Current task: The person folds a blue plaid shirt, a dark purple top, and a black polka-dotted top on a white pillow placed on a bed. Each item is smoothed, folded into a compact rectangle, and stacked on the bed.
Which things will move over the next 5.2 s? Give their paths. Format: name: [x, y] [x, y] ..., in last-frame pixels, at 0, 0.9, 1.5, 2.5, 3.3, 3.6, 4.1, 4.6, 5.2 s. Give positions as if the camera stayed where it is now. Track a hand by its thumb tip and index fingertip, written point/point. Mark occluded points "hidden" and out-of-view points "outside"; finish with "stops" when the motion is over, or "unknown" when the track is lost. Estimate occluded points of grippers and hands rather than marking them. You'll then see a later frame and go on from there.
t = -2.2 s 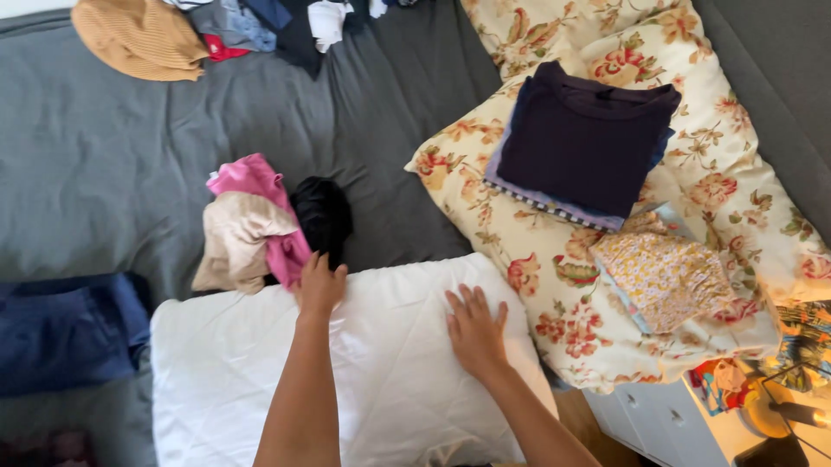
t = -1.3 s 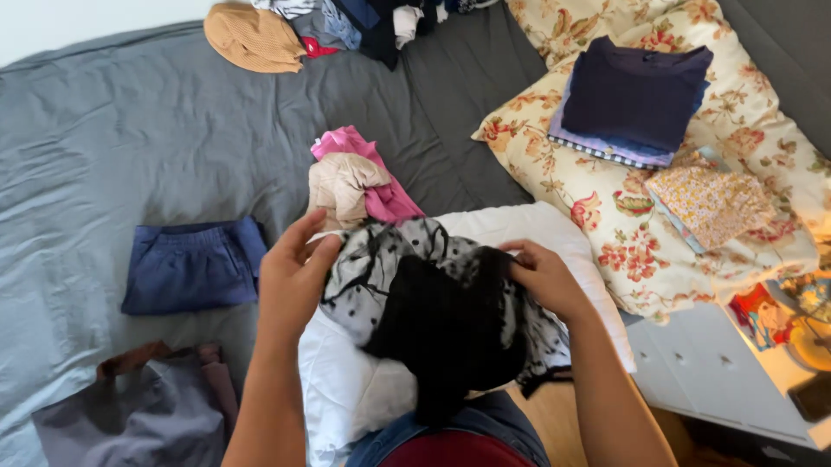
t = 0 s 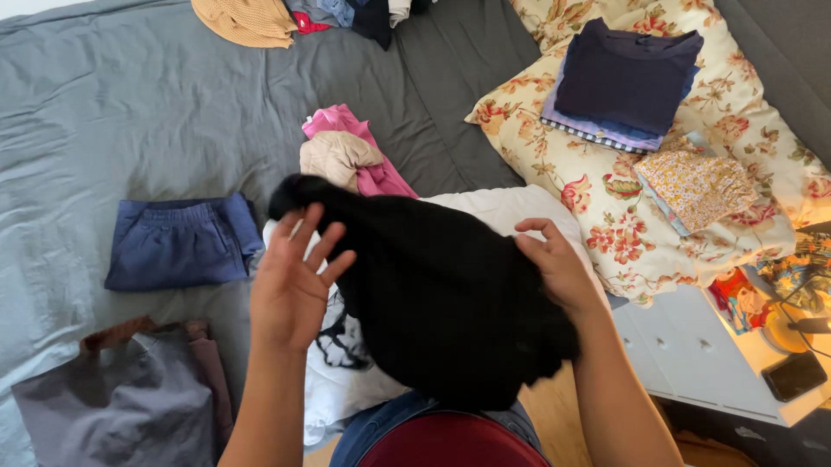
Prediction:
black polka-dotted top: [435, 296] [418, 275] [419, 273] [411, 276] [592, 361] [669, 445] outside [622, 401] [612, 428]
left hand: [276, 240]/[297, 213] [404, 304]/[404, 289] [440, 313]/[446, 292] [467, 315]/[456, 298] [512, 284]/[511, 268] [580, 308]/[583, 306] [597, 333]/[614, 309] [539, 294]/[546, 275] [530, 346]/[541, 338]
right hand: [523, 239]/[521, 234] [461, 330]/[465, 322] [480, 324]/[478, 308] [512, 303]/[504, 298] outside outside outside outside outside

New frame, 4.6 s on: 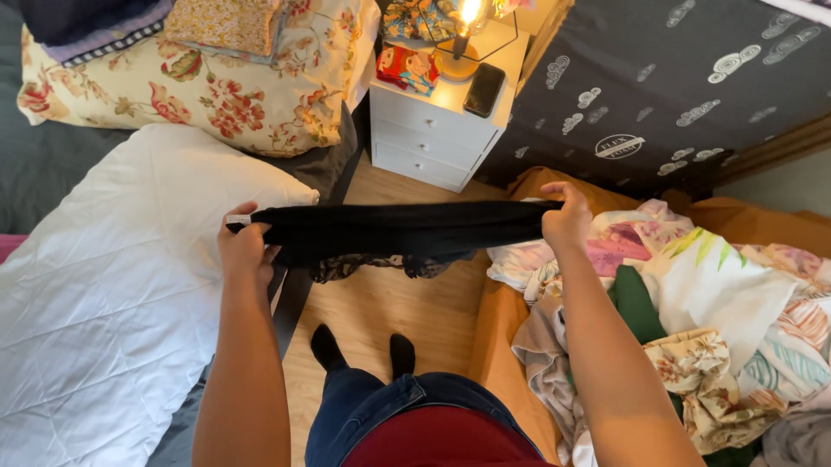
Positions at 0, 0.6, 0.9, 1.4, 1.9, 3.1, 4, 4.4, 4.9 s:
black polka-dotted top: [403, 233] [419, 256] [410, 264] [399, 267] [404, 274] [214, 245] [126, 315] [75, 351] outside
left hand: [265, 225]/[255, 205] [301, 270]/[302, 255] [261, 290]/[261, 275] [256, 290]/[272, 279] [279, 296]/[286, 289] [181, 416]/[176, 405] outside/[183, 462] outside outside
right hand: [556, 213]/[549, 190] [544, 228]/[548, 210] [553, 221]/[562, 205] [536, 235]/[540, 222] [534, 232]/[535, 224] [180, 61]/[151, 51] [281, 228]/[297, 207] [254, 198]/[235, 200] [63, 39]/[59, 42]

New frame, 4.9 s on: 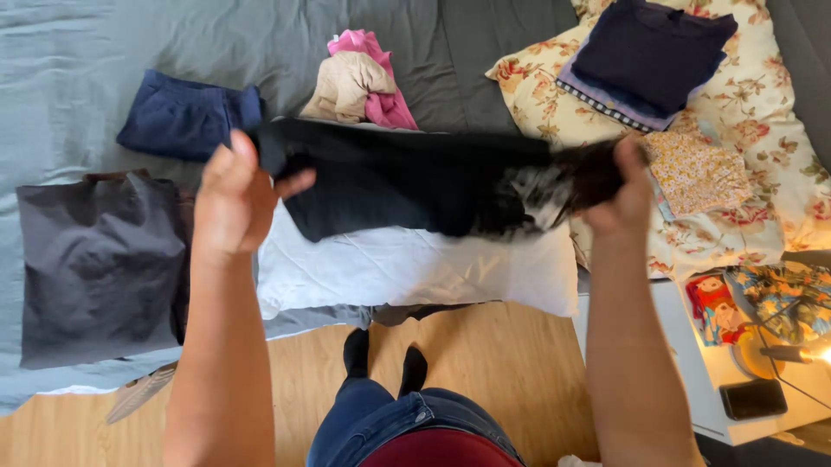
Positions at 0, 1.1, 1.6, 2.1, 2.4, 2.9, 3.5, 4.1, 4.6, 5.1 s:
black polka-dotted top: [435, 182] [414, 229] [412, 247] [427, 236] stops
left hand: [234, 136]/[268, 128] [277, 294]/[270, 287] [320, 236]/[312, 215] [330, 172]/[315, 175] [340, 149]/[312, 155] [312, 134]/[290, 134] [321, 134]/[305, 142] [326, 179]/[295, 184] [309, 200]/[294, 212] [315, 204]/[302, 218]
right hand: [627, 141]/[616, 133] [523, 292]/[539, 295] [496, 264]/[506, 248] [541, 193]/[560, 202] [536, 200]/[536, 211] [556, 208]/[557, 212] [570, 226]/[571, 222] [564, 223]/[556, 234] [566, 218]/[561, 217] [560, 232]/[560, 241]

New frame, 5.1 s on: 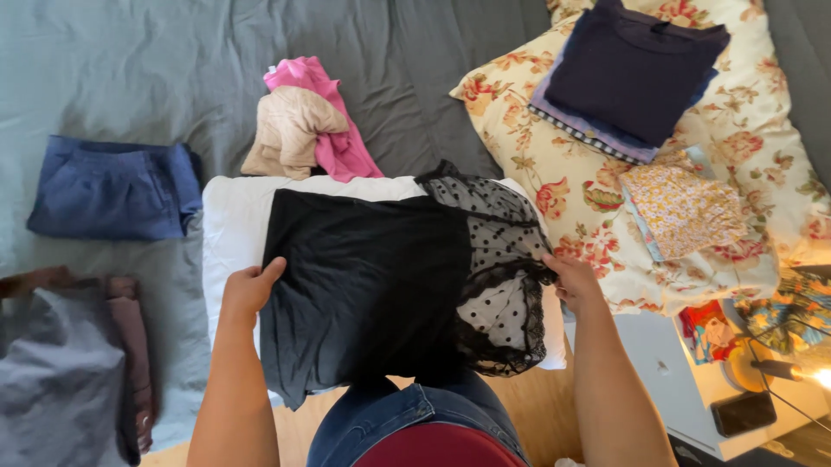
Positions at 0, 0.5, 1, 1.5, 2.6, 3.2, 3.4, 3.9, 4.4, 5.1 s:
black polka-dotted top: [405, 282] [400, 290] [436, 56] [388, 238] [390, 243] [386, 237] [380, 240] [380, 240] [392, 246] [392, 247]
left hand: [282, 263]/[269, 276] [204, 228]/[226, 218] [47, 76]/[82, 91] [251, 331]/[249, 342] [300, 273]/[298, 251] [283, 265]/[275, 249] [267, 261]/[229, 233] [301, 307]/[281, 276] [277, 324]/[307, 290] [295, 341]/[305, 299]
right hand: [543, 255]/[545, 264] [621, 190]/[614, 195] [815, 74]/[785, 82] [556, 275]/[561, 265] [458, 229]/[466, 208] [453, 225]/[467, 214] [420, 267]/[415, 248] [445, 299]/[439, 271] [530, 283]/[514, 267] [520, 313]/[505, 285]

